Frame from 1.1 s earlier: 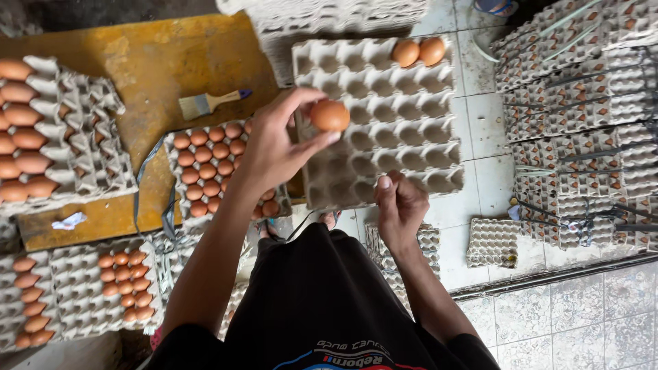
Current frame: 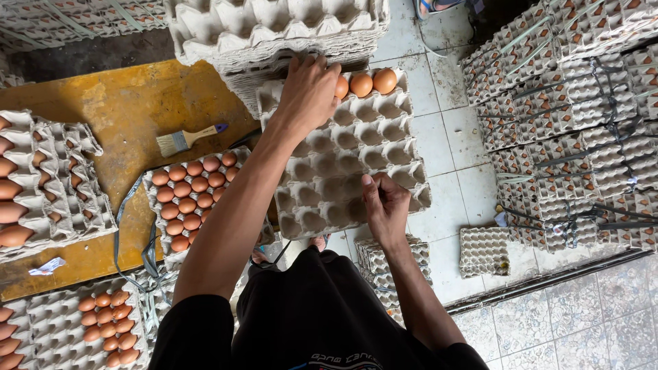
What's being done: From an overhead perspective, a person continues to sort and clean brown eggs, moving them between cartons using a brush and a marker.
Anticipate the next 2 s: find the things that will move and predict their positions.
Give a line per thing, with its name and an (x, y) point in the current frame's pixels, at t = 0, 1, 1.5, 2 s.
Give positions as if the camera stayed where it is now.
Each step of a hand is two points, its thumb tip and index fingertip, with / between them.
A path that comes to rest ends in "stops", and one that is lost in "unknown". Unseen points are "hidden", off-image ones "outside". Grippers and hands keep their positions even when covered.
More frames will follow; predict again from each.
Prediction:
left hand: (333, 99)/(334, 67) (177, 245)/(174, 251) (187, 251)/(189, 252) (185, 244)/(188, 251)
right hand: (365, 177)/(370, 203) (234, 258)/(224, 242) (222, 247)/(216, 243) (220, 246)/(222, 246)

